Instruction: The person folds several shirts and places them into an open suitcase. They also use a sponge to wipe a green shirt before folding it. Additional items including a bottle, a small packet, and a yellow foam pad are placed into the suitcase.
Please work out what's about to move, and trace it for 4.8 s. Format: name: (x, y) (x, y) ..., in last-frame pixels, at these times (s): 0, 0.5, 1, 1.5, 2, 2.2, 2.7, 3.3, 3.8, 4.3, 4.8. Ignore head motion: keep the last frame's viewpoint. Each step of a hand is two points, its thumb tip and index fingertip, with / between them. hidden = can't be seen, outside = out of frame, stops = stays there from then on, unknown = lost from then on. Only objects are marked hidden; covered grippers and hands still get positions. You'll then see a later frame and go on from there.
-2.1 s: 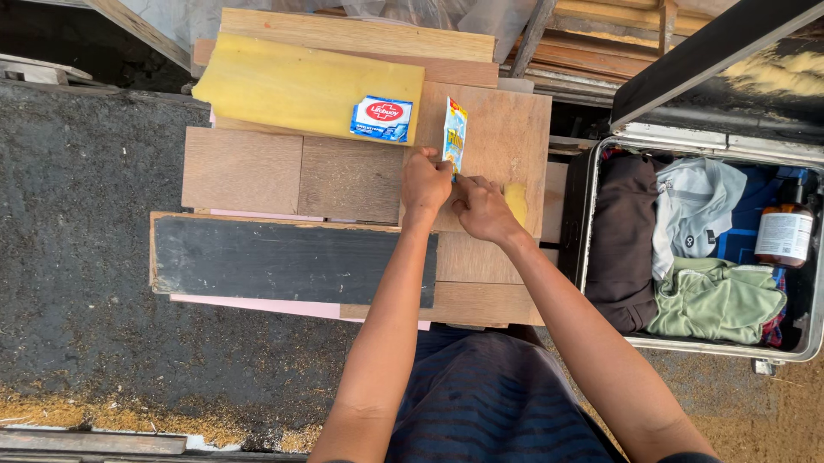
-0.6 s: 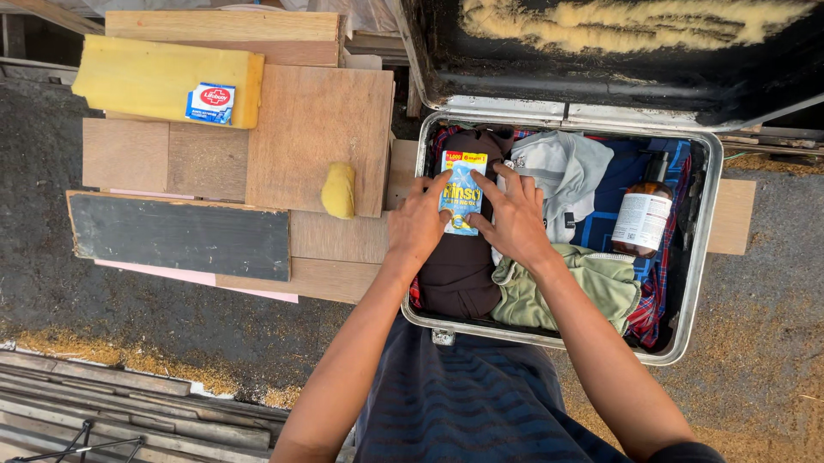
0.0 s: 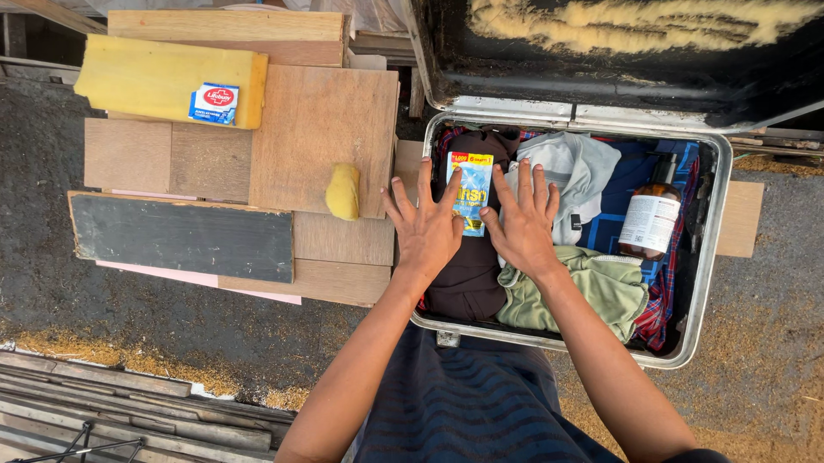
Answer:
blue and white Lifebuoy soap packet: (215, 103) (215, 103) (215, 103) (232, 101) (269, 133) (312, 161) (474, 230) (571, 188) (582, 193) (600, 171) (600, 171)
left hand: (454, 218)/(458, 171) (352, 187)/(332, 148) (198, 130)/(174, 109) (210, 120)/(210, 115) (223, 145)/(203, 114) (244, 155)/(237, 135) (432, 235)/(431, 230) (544, 190)/(541, 192) (571, 200)/(546, 157) (403, 193)/(377, 160) (220, 169)/(196, 147)
right hand: (483, 210)/(496, 168) (409, 179)/(415, 166) (248, 133)/(262, 130) (248, 105)/(259, 105) (275, 143)/(284, 147) (315, 168)/(321, 172) (492, 245)/(496, 245) (585, 218)/(615, 185) (581, 223)/(618, 180) (479, 213)/(508, 162) (293, 178)/(300, 144)

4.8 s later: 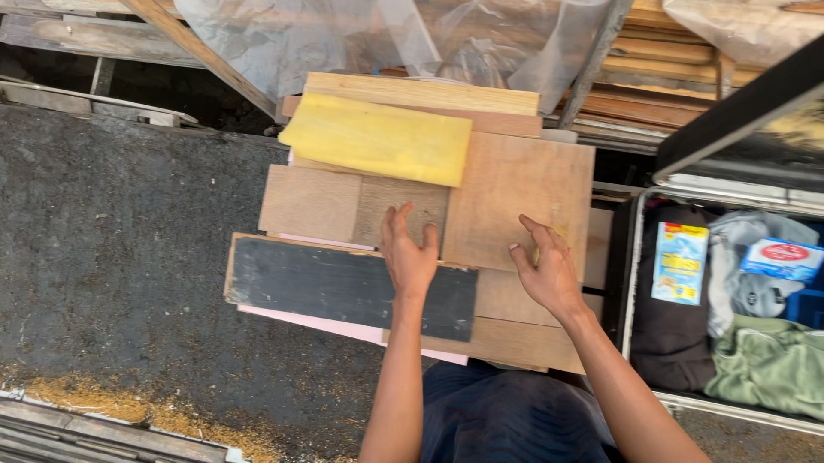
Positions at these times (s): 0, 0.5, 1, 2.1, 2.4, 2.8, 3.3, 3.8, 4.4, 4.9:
large yellow foam pad: (377, 139) (376, 142) (384, 138) (750, 329) (785, 390) (767, 397) (768, 388) (759, 390) stops
small yellow sponge: (554, 242) (554, 242) (554, 242) (554, 242) (554, 242) (554, 242) (554, 242) (554, 242) (554, 242) (562, 258)
left hand: (428, 227)/(406, 205) (306, 148)/(281, 146) (300, 149)/(275, 132) (598, 340)/(582, 321) (678, 396)/(658, 380) (674, 399)/(648, 382) (712, 376)/(702, 340) (693, 368)/(677, 342) (550, 273)/(522, 253) (545, 262)/(546, 257)
right hand: (512, 246)/(522, 216) (447, 183)/(469, 168) (470, 180)/(486, 169) outside outside outside outside outside (590, 314)/(581, 289) (575, 283)/(568, 268)

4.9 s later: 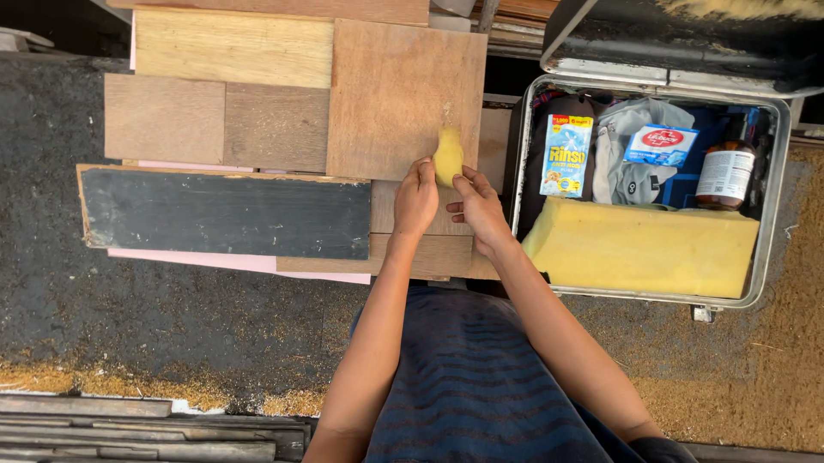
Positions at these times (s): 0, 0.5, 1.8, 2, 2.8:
small yellow sponge: (448, 156) (568, 142) (646, 191) stops
black hard suitcase lid: (689, 36) (689, 36) (689, 36) (689, 36) (690, 8)
left hand: (425, 159)/(434, 158) (562, 167)/(545, 144) outside outside outside
right hand: (458, 178)/(459, 167) (574, 195)/(582, 166) outside outside outside

